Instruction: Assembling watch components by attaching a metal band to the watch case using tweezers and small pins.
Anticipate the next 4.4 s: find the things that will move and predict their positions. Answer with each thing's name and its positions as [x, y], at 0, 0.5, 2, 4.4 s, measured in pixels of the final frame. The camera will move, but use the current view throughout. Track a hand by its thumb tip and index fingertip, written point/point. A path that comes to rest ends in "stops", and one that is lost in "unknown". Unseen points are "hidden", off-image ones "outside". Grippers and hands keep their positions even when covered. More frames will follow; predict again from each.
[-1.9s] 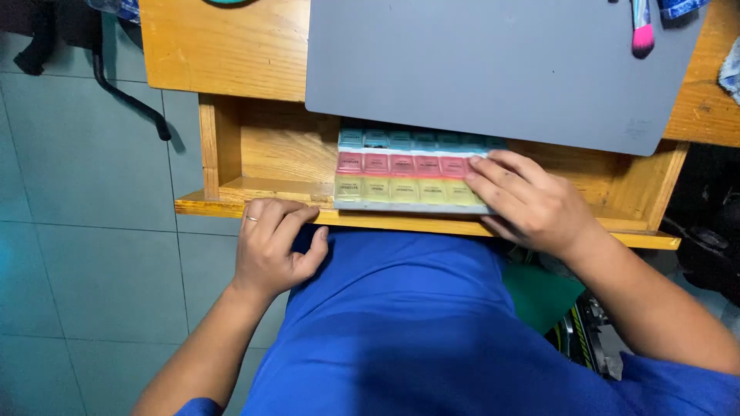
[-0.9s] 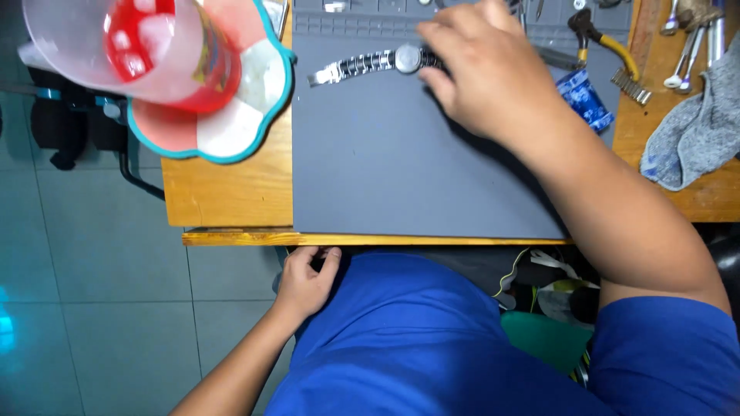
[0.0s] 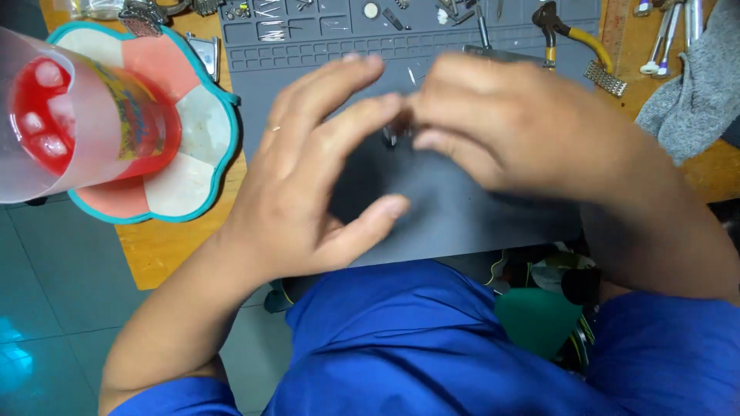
silver wristwatch with dark metal link band: [399, 125] [401, 190] [374, 159] [370, 164]
metal tweezers: [506, 54] [506, 54] [440, 54] [446, 41]
left hand: [404, 199]/[390, 103] [408, 197]/[395, 190] [375, 161]/[363, 134] [373, 174]/[352, 153]
right hand: [423, 139]/[414, 126] [442, 181]/[418, 165] [413, 62]/[423, 53] [422, 48]/[432, 45]

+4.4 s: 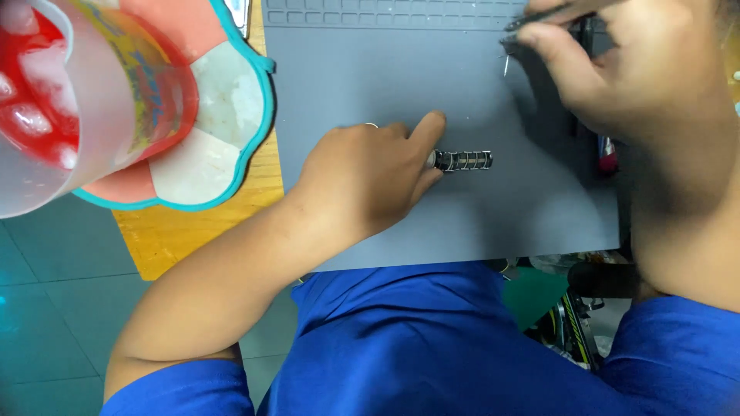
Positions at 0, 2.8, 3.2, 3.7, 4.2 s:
metal tweezers: [555, 13] [563, 50] [554, 55] stops
left hand: [436, 173]/[414, 146] [436, 171]/[419, 142] [428, 179]/[421, 131] [420, 175]/[401, 149] [418, 176]/[400, 139]
right hand: [528, 21]/[542, 18] [523, 50]/[535, 44] [520, 57]/[530, 55] unknown

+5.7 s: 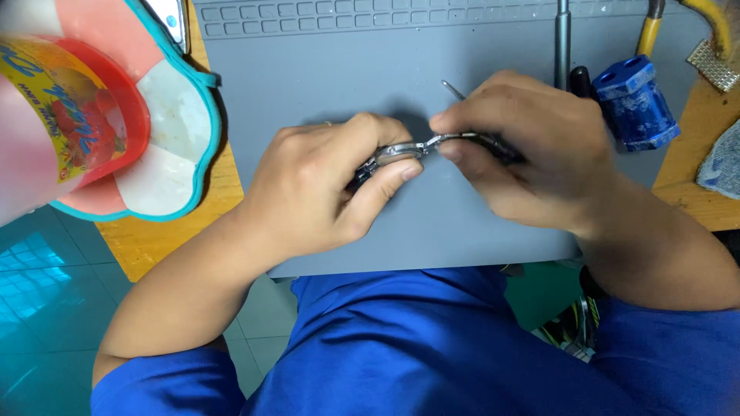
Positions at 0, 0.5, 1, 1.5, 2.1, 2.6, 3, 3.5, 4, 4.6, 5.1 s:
silver wristwatch with dark metal link band: [400, 150] [392, 147] [385, 152] [387, 158] [376, 136] [372, 127] [371, 127] [369, 126] [364, 123] [407, 89] [426, 68]
left hand: [409, 164]/[399, 150] [393, 146]/[412, 146] [372, 138]/[418, 146] [391, 154]/[415, 150] [387, 135]/[402, 130] [380, 127]/[394, 118] [379, 125]/[393, 117] [377, 126]/[392, 118] [374, 124]/[387, 118] [363, 96]/[385, 77] [360, 106]/[373, 59]
right hand: [445, 149]/[444, 120] [495, 107]/[473, 95] [505, 113]/[480, 106] [513, 104]/[491, 87] [515, 114]/[509, 67] [510, 107]/[501, 64] [513, 101]/[503, 53] [507, 96]/[501, 53] [505, 80]/[515, 37] [540, 24]/[524, 32] [544, 10]/[535, 24]

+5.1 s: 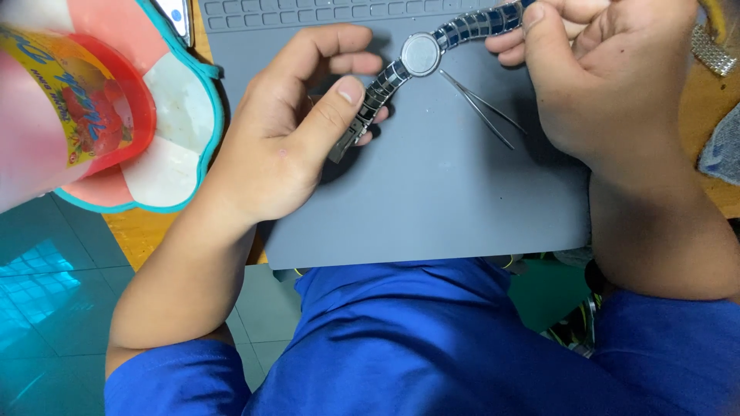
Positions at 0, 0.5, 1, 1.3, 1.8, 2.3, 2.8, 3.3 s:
silver wristwatch with dark metal link band: [421, 54] [409, 70] [402, 109] [422, 69] [410, 91] [410, 90] [415, 85] [416, 83]
left hand: [356, 88]/[369, 45] [395, 120]/[387, 46] [409, 124]/[408, 80] [388, 109]/[393, 64] [358, 115]/[375, 98] [367, 118]/[379, 100] [390, 119]/[390, 84] [390, 118]/[392, 81]
right hand: outside/[526, 11] [470, 81]/[469, 49] [469, 92]/[466, 67] [535, 38]/[509, 43] outside/[715, 41] [552, 3]/[587, 4] [612, 3]/[640, 7] outside

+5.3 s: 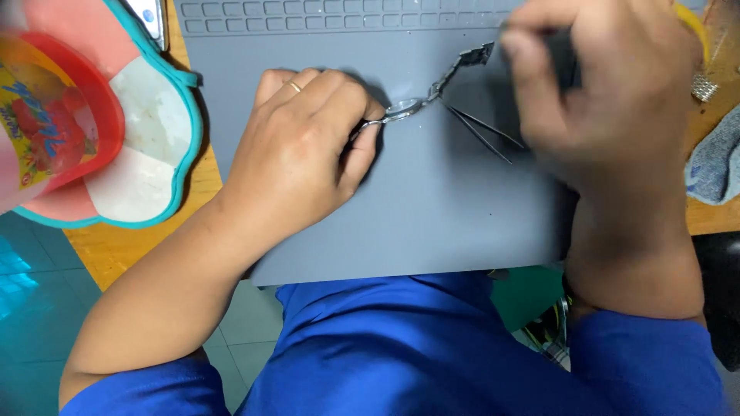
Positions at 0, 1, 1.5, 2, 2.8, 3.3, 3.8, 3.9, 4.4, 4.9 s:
silver wristwatch with dark metal link band: [404, 109] [412, 105] [415, 111] [418, 138] [403, 136] [401, 138] stops
left hand: [368, 122]/[368, 123] [370, 109]/[389, 122] [371, 111]/[392, 127] [402, 149]/[391, 145] [395, 138]/[384, 141] [393, 138]/[385, 140] [390, 137]/[381, 145] stops
right hand: [496, 44]/[500, 53] [447, 122]/[443, 117] [460, 126]/[455, 115] [444, 137]/[439, 129] [421, 132]/[418, 130] [421, 128]/[417, 132] [428, 122]/[416, 139] [425, 124]/[413, 140] [430, 126]/[415, 140] [431, 125]/[417, 142]

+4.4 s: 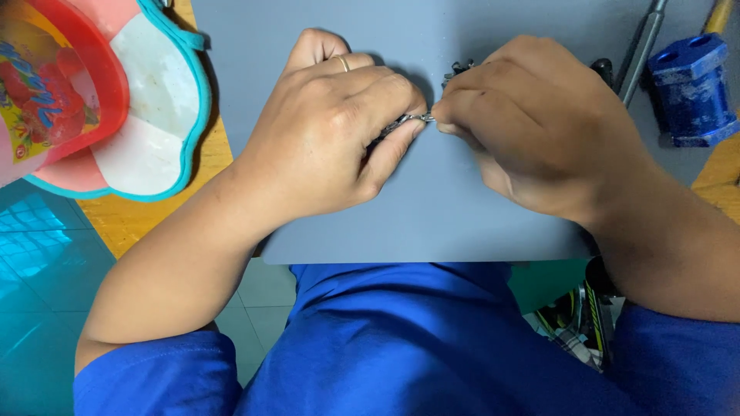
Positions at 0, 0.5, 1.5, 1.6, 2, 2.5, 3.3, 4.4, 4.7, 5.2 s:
silver wristwatch with dark metal link band: [428, 118] [427, 117] [426, 120] [428, 122] [426, 122] [422, 126] [440, 111] [447, 111] [425, 90] [425, 89]
left hand: [418, 114]/[407, 122] [417, 117]/[409, 123] [414, 120]/[403, 126] [414, 122]/[403, 128] [418, 122]/[405, 128] [419, 115]/[391, 128] [444, 116]/[445, 82] [447, 108]/[444, 95] [434, 86]/[409, 86] [433, 84]/[414, 83]
right hand: [467, 101]/[448, 117] [468, 100]/[450, 120] [476, 101]/[447, 120] [473, 101]/[446, 122] [486, 106]/[448, 121] [478, 110]/[449, 126] [489, 96]/[478, 81] [485, 105]/[475, 109] [473, 87]/[464, 82] [472, 92]/[454, 90]

